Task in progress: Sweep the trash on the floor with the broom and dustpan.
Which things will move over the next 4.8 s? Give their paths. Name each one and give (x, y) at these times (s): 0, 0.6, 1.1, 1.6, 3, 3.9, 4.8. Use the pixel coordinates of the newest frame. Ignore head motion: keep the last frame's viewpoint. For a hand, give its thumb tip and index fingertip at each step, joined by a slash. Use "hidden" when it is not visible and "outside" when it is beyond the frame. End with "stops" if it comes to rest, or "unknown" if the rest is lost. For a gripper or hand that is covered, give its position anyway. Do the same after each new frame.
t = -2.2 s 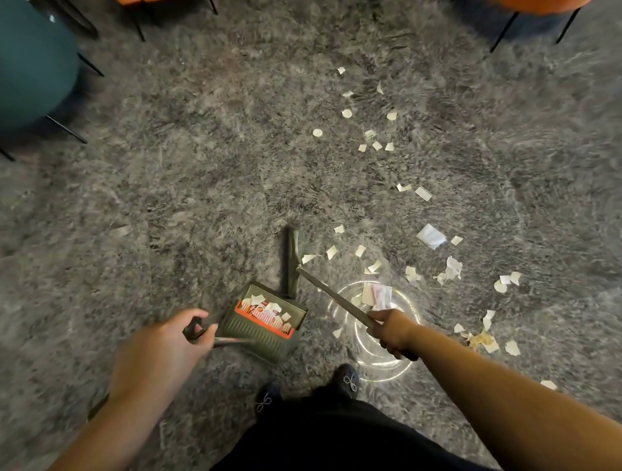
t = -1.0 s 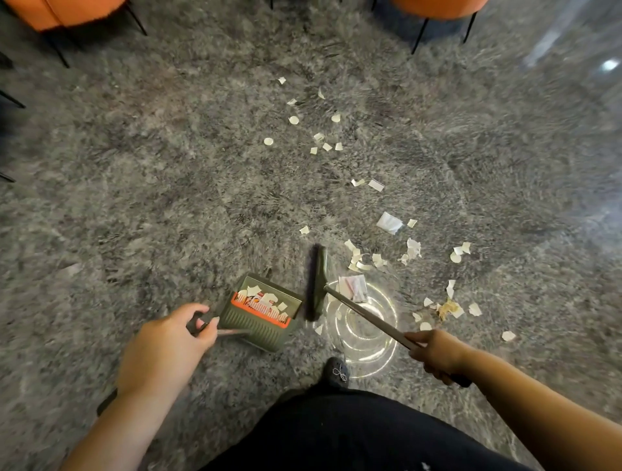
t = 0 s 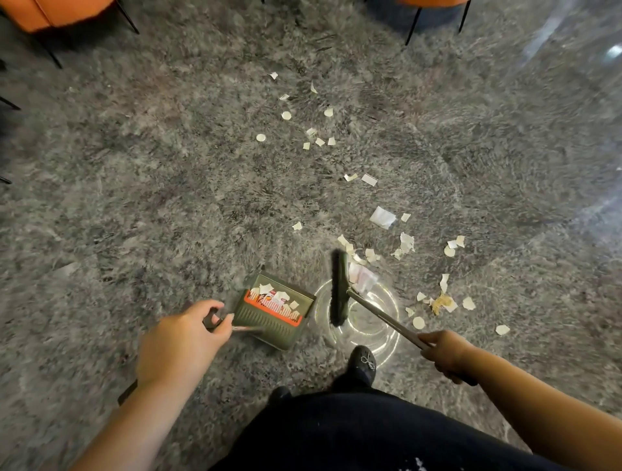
long-handled broom: (350, 291) (406, 238) (351, 206) (295, 190) (320, 116) (248, 13) (225, 10)
green dustpan with orange comb: (272, 311) (338, 264) (316, 242) (251, 203) (259, 116) (195, 3) outside
pile of paper scraps: (389, 253) (412, 238) (392, 242) stops
clear packet with red stripe: (362, 277) (401, 275) (395, 272) (395, 272) (395, 272) hidden hidden
left hand: (231, 321)/(221, 312) (300, 277)/(290, 268) (269, 254)/(258, 250) (216, 208)/(206, 201) (219, 115)/(212, 110) outside outside
right hand: (428, 352)/(415, 342) (475, 281)/(463, 279) (422, 254)/(411, 245) (344, 224)/(337, 226) (357, 167)/(359, 163) (281, 44)/(278, 39) (255, 29)/(252, 27)

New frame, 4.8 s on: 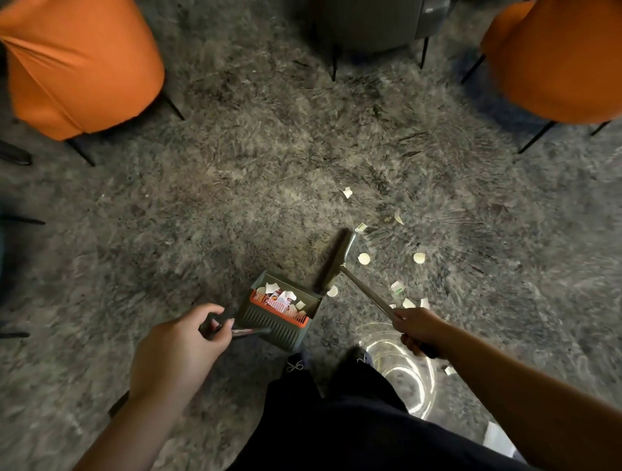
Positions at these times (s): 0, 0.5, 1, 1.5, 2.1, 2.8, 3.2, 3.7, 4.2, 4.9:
long-handled broom: (343, 269) (373, 300) (460, 381) (539, 450) (498, 328) (391, 180) (372, 137) (369, 140) (394, 175) (456, 243)
green dustpan with orange comb: (279, 311) (293, 300) (391, 365) (492, 466) (457, 371) (352, 192) (347, 130) (339, 121) (356, 143) (412, 176)
pile of paper scraps: (403, 296) (404, 305) (466, 235) stops
left hand: (232, 327)/(221, 315) (246, 301)/(241, 288) (344, 356)/(342, 340) (441, 436)/(438, 416) (408, 346)/(401, 331) (310, 189)/(303, 179) (312, 132)/(304, 124) (306, 126)/(302, 112) (331, 130)/(331, 117) (392, 154)/(393, 144)
right hand: (397, 326)/(394, 328) (412, 385)/(407, 389) outside outside (534, 437)/(529, 411) (427, 239)/(421, 230) (411, 180)/(404, 173) (403, 186)/(399, 190) (410, 237)/(406, 228) (449, 309)/(449, 298)

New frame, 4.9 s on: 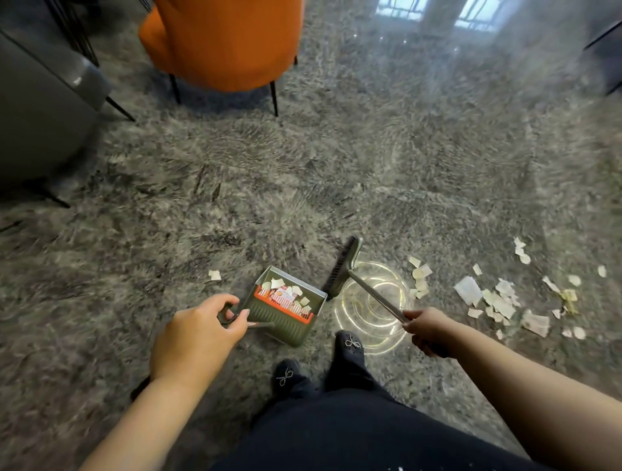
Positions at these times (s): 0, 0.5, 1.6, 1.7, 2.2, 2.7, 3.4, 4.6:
long-handled broom: (350, 272) (309, 257) (165, 223) (159, 222) (160, 256) (166, 242) (305, 256) (460, 309)
green dustpan with orange comb: (283, 307) (249, 315) (149, 306) (142, 300) (141, 295) (150, 309) (249, 313) (454, 373)
left hand: (246, 313)/(236, 303) (200, 321)/(189, 314) (120, 320)/(108, 321) (117, 314)/(105, 316) (116, 296)/(104, 299) (122, 326)/(112, 324) (215, 324)/(206, 314) (418, 392)/(407, 381)
right hand: (408, 330)/(394, 315) (374, 326)/(373, 308) (245, 239)/(241, 246) (237, 235)/(235, 242) (239, 248)/(241, 254) (255, 257)/(244, 259) (378, 331)/(363, 319) (544, 377)/(517, 362)

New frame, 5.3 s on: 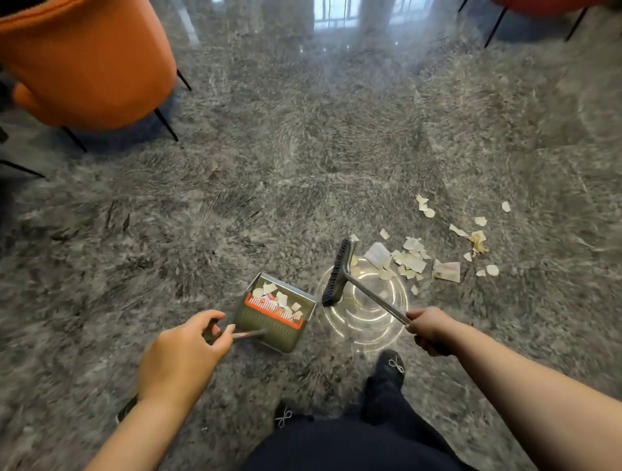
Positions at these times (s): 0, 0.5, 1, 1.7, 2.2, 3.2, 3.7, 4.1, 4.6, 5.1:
long-handled broom: (348, 277) (425, 256) (438, 223) (405, 229) (463, 224) (490, 192) (576, 213) (592, 213) (535, 210) (503, 205)
green dustpan with orange comb: (274, 313) (380, 277) (425, 262) (392, 260) (426, 241) (414, 182) (447, 174) (478, 176) (493, 169) (482, 167)
pile of paper scraps: (410, 260) (441, 250) (466, 240) (466, 240) (456, 246) (436, 259) (436, 259) (436, 259) (447, 249) (447, 241)
small white plastic bag: (377, 255) (404, 241) (431, 238) (431, 238) (431, 238) (431, 238) (431, 238) (431, 238) (431, 238) (413, 231)
clear packet with red stripe: (447, 271) (447, 271) (447, 271) (447, 271) (447, 271) (447, 271) (447, 271) (447, 271) (447, 271) (436, 258)
left hand: (231, 328)/(222, 318) (348, 290)/(336, 281) (382, 266)/(371, 259) (365, 270)/(350, 263) (392, 242)/(378, 234) (394, 160)/(389, 151) (436, 145)/(430, 139) (469, 152)/(463, 147) (493, 144)/(483, 140) (488, 142)/(482, 141)
right hand: (417, 332)/(397, 325) (505, 303)/(481, 294) (517, 286)/(495, 272) (480, 271)/(460, 265) (526, 280)/(505, 266) (485, 295)/(494, 284) (564, 303)/(576, 297) (598, 291)/(586, 286) (548, 280)/(548, 270) (511, 262)/(513, 259)

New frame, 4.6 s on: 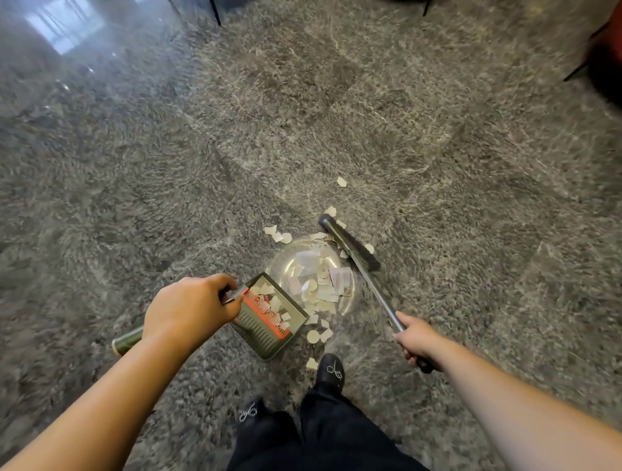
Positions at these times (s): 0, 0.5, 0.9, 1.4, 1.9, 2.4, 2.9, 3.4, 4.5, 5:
long-handled broom: (350, 253) (319, 281) (262, 313) (235, 321) (271, 277) (271, 295) (211, 319) (249, 308) outside outside
green dustpan with orange comb: (266, 316) (254, 322) (217, 347) (188, 348) (178, 326) (186, 327) (176, 343) (164, 362) outside outside
pile of paper scraps: (319, 282) (309, 295) (265, 316) (229, 334) (205, 320) (215, 317) (185, 332) (176, 353) outside outside
small white plastic bag: (308, 261) (286, 274) (265, 286) (253, 286) (239, 274) (241, 287) hidden hidden hidden hidden
clear packet with red stripe: (340, 280) (317, 300) (287, 325) (242, 350) (229, 328) (232, 317) hidden hidden hidden hidden
left hand: (243, 291)/(234, 280) (238, 290)/(234, 279) (198, 312)/(198, 299) (160, 328)/(162, 308) (144, 301)/(143, 287) (165, 304)/(166, 290) (145, 327)/(146, 309) (122, 349)/(125, 326) outside outside
right hand: (402, 337)/(397, 310) (361, 361)/(362, 337) (316, 405)/(310, 368) (308, 425)/(306, 379) (336, 365)/(338, 331) (314, 364)/(309, 338) (277, 392)/(270, 363) (296, 406)/(300, 369) (53, 291)/(23, 280) outside

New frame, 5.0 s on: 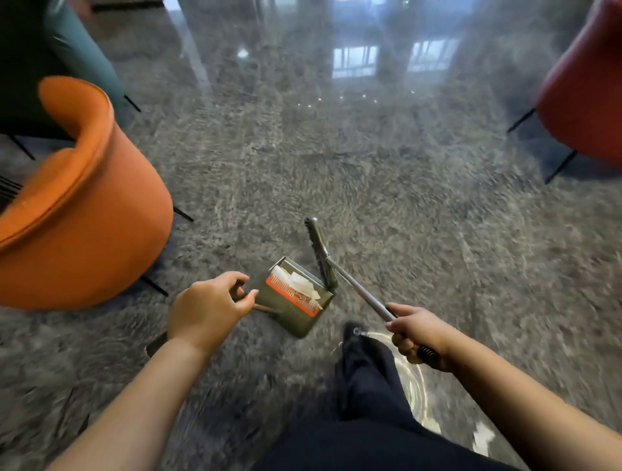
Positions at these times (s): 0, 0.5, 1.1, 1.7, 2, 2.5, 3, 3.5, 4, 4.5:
long-handled broom: (328, 259) (274, 132) (230, 47) outside outside outside outside outside outside outside
green dustpan with orange comb: (294, 297) (257, 151) (219, 53) outside outside outside outside outside outside outside
pile of paper scraps: (298, 285) (260, 146) (221, 53) outside outside outside outside outside outside outside
left hand: (254, 290)/(247, 277) (219, 151)/(211, 143) (193, 50)/(186, 43) outside outside outside outside outside outside outside
right hand: (389, 330)/(376, 310) (329, 162)/(319, 154) (274, 64)/(267, 60) outside outside outside outside outside outside outside

